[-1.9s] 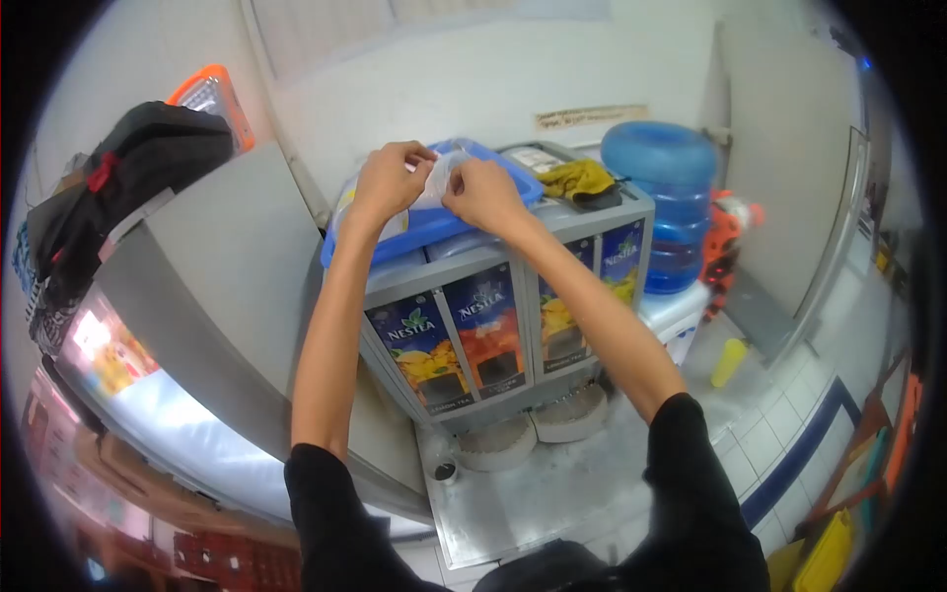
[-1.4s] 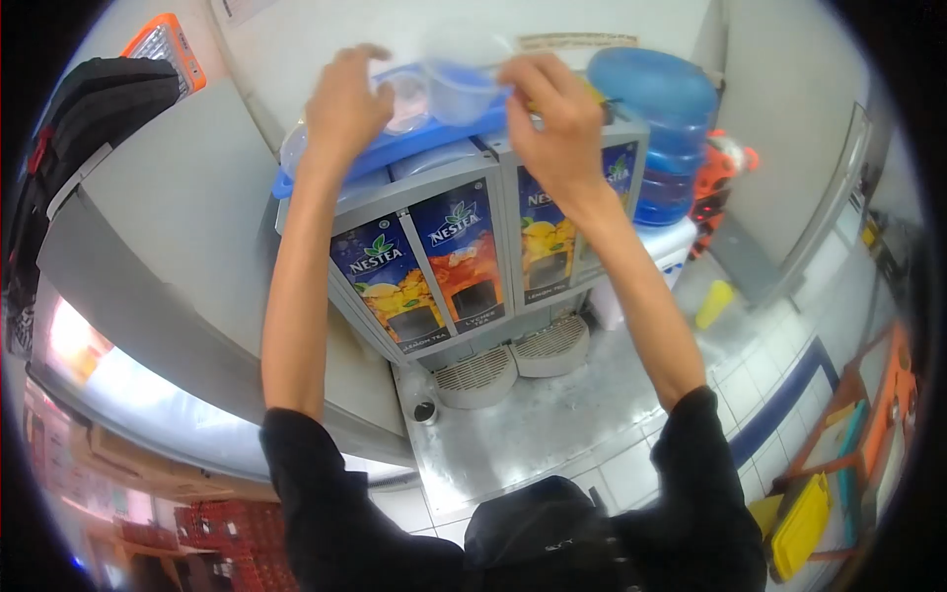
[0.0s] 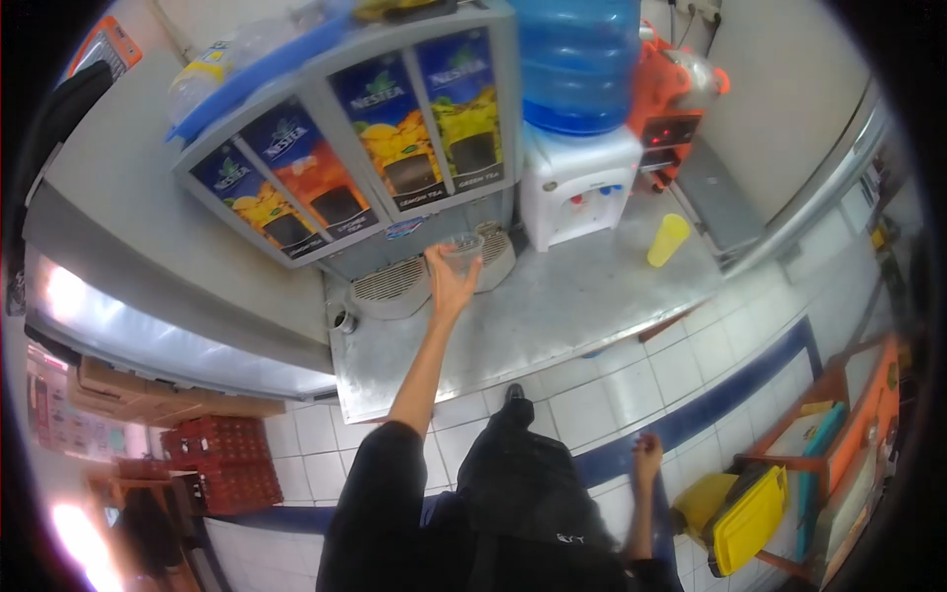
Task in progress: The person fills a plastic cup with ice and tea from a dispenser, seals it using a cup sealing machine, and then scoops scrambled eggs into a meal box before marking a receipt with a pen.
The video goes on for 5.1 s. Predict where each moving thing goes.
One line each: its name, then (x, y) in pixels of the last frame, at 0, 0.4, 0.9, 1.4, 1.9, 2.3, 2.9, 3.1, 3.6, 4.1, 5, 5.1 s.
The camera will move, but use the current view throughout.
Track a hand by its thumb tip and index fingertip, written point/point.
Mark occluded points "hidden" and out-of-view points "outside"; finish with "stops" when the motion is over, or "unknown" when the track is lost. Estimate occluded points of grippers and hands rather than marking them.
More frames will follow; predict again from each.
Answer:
clear plastic cup: (463, 253) (481, 210) (482, 213) (484, 205) (486, 202) (485, 202) (481, 208) (483, 206) (710, 304) (829, 300) (792, 223) (788, 218)
gray cooler lid: (718, 200) (718, 200) (718, 200) (718, 200) (718, 200) (718, 200) (718, 200) (718, 200) (718, 200) (719, 188) (756, 158) (756, 158)
metal ice scoop: hidden hidden hidden hidden hidden hidden hidden hidden hidden hidden (716, 176) (702, 200)
left hand: (480, 260)/(443, 247) (496, 201)/(472, 198) (495, 199)/(462, 194) (508, 191)/(459, 190) (510, 189)/(458, 189) (510, 189)/(457, 190) (501, 195)/(460, 193) (504, 199)/(464, 196) (716, 307)/(696, 289) (730, 225)/(718, 215) (726, 180)/(724, 173) (699, 201)/(697, 192)
right hand: (640, 441)/(641, 435) (619, 460)/(615, 460) (638, 464)/(634, 464) (684, 428)/(681, 426) (681, 432)/(677, 428) (681, 429)/(676, 425) (660, 338)/(656, 330) (643, 315)/(637, 308) (723, 326)/(722, 290) (819, 298)/(834, 293) (787, 226)/(792, 216) (784, 222)/(787, 211)

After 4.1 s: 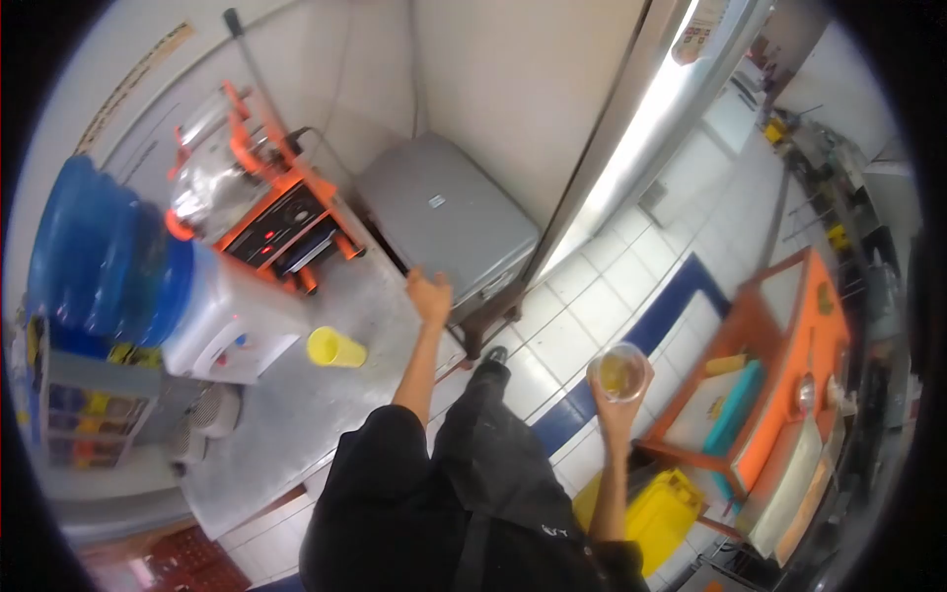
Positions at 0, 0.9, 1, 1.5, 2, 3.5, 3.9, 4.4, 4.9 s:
clear plastic cup: (620, 374) (550, 238) (541, 233) (532, 223) (535, 227) (519, 212) (489, 199) (449, 176) (449, 177)
gray cooler lid: (444, 212) (507, 135) stops
metal ice scoop: hidden (429, 227) (437, 249) (437, 241) (447, 240) (433, 284) (418, 230) (429, 177) (410, 187)
left hand: (444, 276)/(424, 268) (447, 198)/(444, 188) (431, 233)/(428, 221) (431, 211)/(424, 216) (429, 211)/(435, 201) (438, 255)/(437, 257) (415, 206)/(421, 203) (407, 154)/(411, 145) (392, 166)/(394, 152)
right hand: (592, 379)/(636, 353) (536, 250)/(554, 220) (528, 246)/(544, 217) (519, 235)/(537, 209) (521, 238)/(541, 213) (503, 220)/(521, 199) (475, 206)/(493, 184) (437, 184)/(454, 159) (437, 189)/(454, 161)

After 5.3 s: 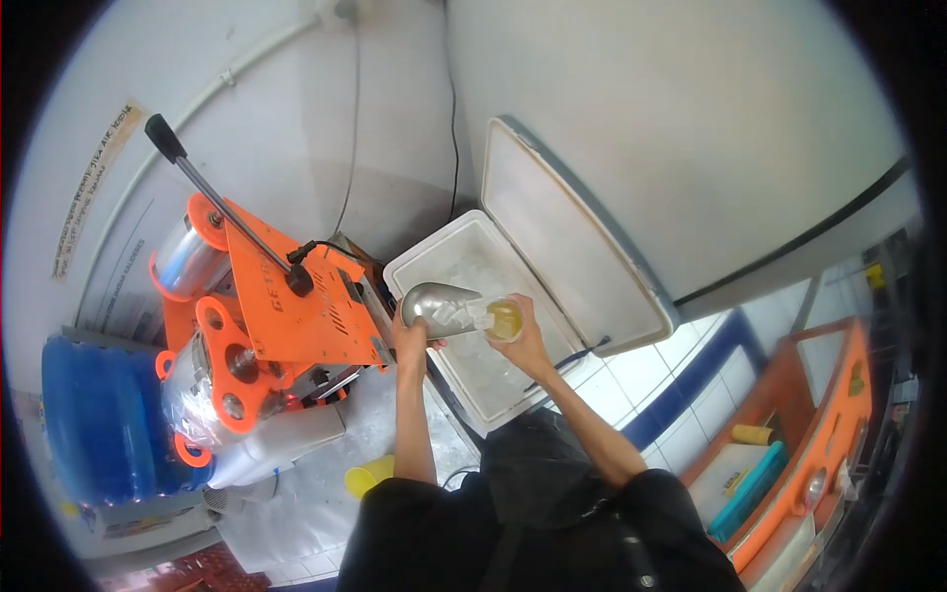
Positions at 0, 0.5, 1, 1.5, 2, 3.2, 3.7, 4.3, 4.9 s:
clear plastic cup: (503, 321) (520, 323) (568, 344) (662, 442) (662, 494) outside outside outside outside
yellow plastic tumbler: (368, 475) (368, 475) (368, 475) (368, 475) (368, 475) (370, 480) (326, 507) outside outside
gray cooler lid: (574, 240) (574, 240) (574, 240) (559, 269) (489, 329) stops
left hand: (424, 320)/(424, 298) (432, 327)/(432, 314) (527, 282)/(525, 257) (607, 312)/(595, 294) (537, 469)/(530, 452) outside outside outside outside
right hand: (487, 337)/(509, 297) (503, 337)/(532, 299) (547, 363)/(579, 321) (637, 464)/(672, 416) (638, 520)/(665, 474) (367, 540)/(343, 519) (319, 545)/(290, 521) unknown

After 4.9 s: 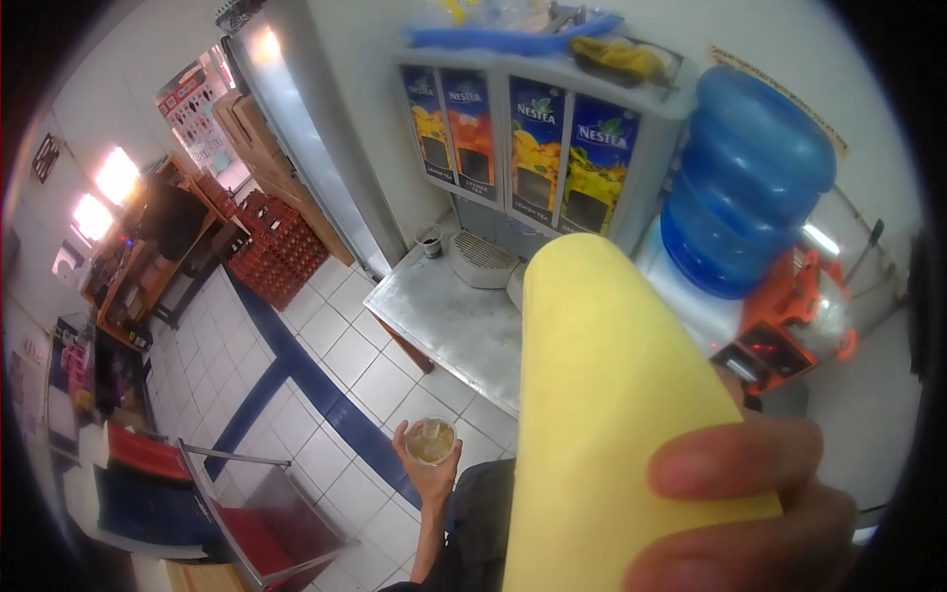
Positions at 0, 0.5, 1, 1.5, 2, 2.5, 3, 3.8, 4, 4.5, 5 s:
clear plastic cup: (431, 441) (442, 427) (373, 365) (339, 350) (378, 334) (557, 388) (698, 386) (718, 382) (724, 383) (741, 372) (741, 372)
yellow plastic tumbler: (621, 429) (629, 339) (401, 272) (417, 261) stops
metal cup holder tray of the sealer: hidden hidden hidden hidden hidden (736, 364) (732, 394) stops
sealing film roll with orange ends: (821, 306) (821, 306) (821, 306) (821, 306) (821, 306) (821, 306) (821, 306) (821, 306) (821, 306) (832, 289) (843, 291)
left hand: (459, 443)/(405, 422) (473, 422)/(420, 403) (384, 352)/(352, 329) (351, 334)/(321, 317) (403, 331)/(372, 305) (609, 399)/(580, 360) (736, 411)/(746, 369) (754, 404)/(753, 364) (753, 414)/(749, 371) (537, 572)/(528, 572) (565, 567)/(561, 568)
right hand: outside (691, 516)/(782, 412) (319, 201)/(356, 167) (394, 252)/(411, 235) (460, 310)/(467, 294) (747, 369)/(742, 368) (725, 427)/(722, 427) (756, 493)/(754, 493) (846, 418)/(844, 417) (850, 255)/(840, 238) (853, 270)/(856, 239)

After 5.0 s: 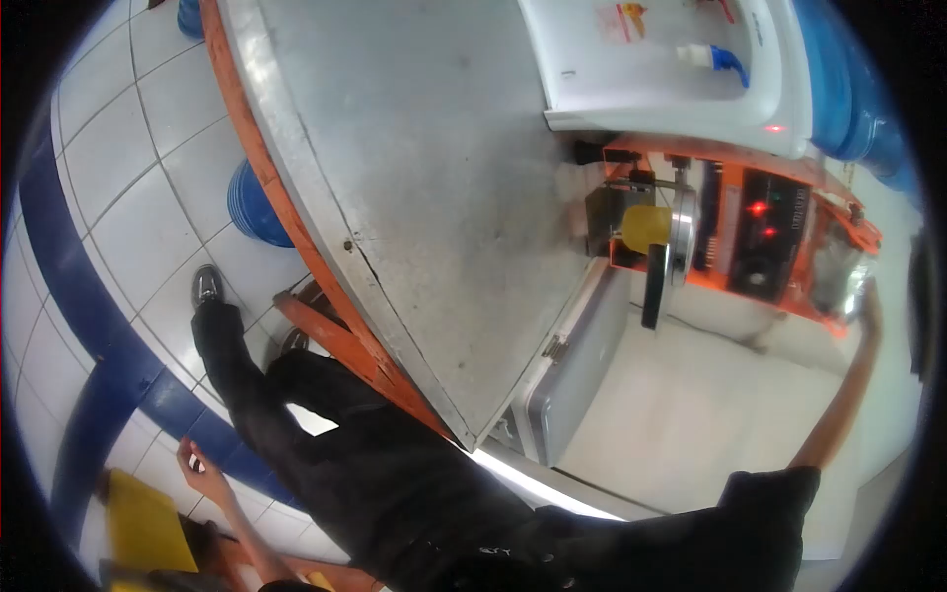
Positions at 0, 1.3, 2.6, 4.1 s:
metal cup holder tray of the sealer: (669, 249) (666, 247) (677, 211) hidden
sealer lever with black grip: (823, 282) (823, 282) (823, 282) (803, 368)
sealing film roll with orange ends: (843, 278) (865, 265) (843, 247) (848, 273)
left hand: (191, 447)/(185, 442) (689, 290)/(669, 268) (701, 226)/(676, 232) (864, 289)/(866, 276)
right hand: (857, 276)/(852, 261) (838, 242)/(880, 269) (841, 260)/(868, 246) (850, 415)/(844, 401)

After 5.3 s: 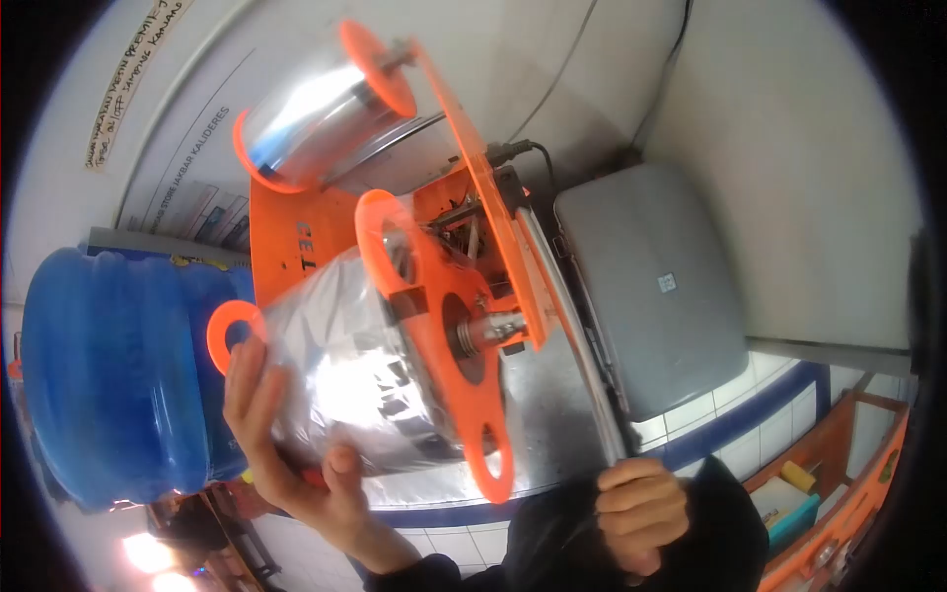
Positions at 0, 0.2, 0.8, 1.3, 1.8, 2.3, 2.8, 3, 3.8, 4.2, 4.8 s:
clear plastic cup: hidden hidden hidden hidden (497, 378) (507, 376) (433, 549) (434, 583) (294, 580) outside outside
metal cup holder tray of the sealer: hidden hidden (466, 388) (489, 358) (504, 397) (522, 388) (504, 379) (504, 379) hidden hidden hidden
sealer lever with black grip: (610, 437) (604, 435) outside outside outside outside hidden hidden hidden hidden hidden
sealing film roll with orange ends: (363, 370) (350, 368) (355, 398) (342, 403) (361, 387) (361, 387) (361, 387) (361, 387) hidden hidden hidden
left hand: (352, 445)/(271, 361) (334, 431)/(264, 358) (450, 434)/(447, 416) (496, 380)/(507, 380) (510, 456)/(515, 449) (520, 403)/(491, 366) (445, 563)/(410, 558) outside/(412, 589) outside outside outside
right hand: (633, 551)/(614, 537) (647, 571)/(611, 538) (196, 254)/(222, 55) (317, 495)/(249, 420) (513, 516)/(493, 464) (544, 337)/(522, 340) (578, 424)/(573, 430) (514, 525)/(517, 522) outside/(286, 588) outside outside

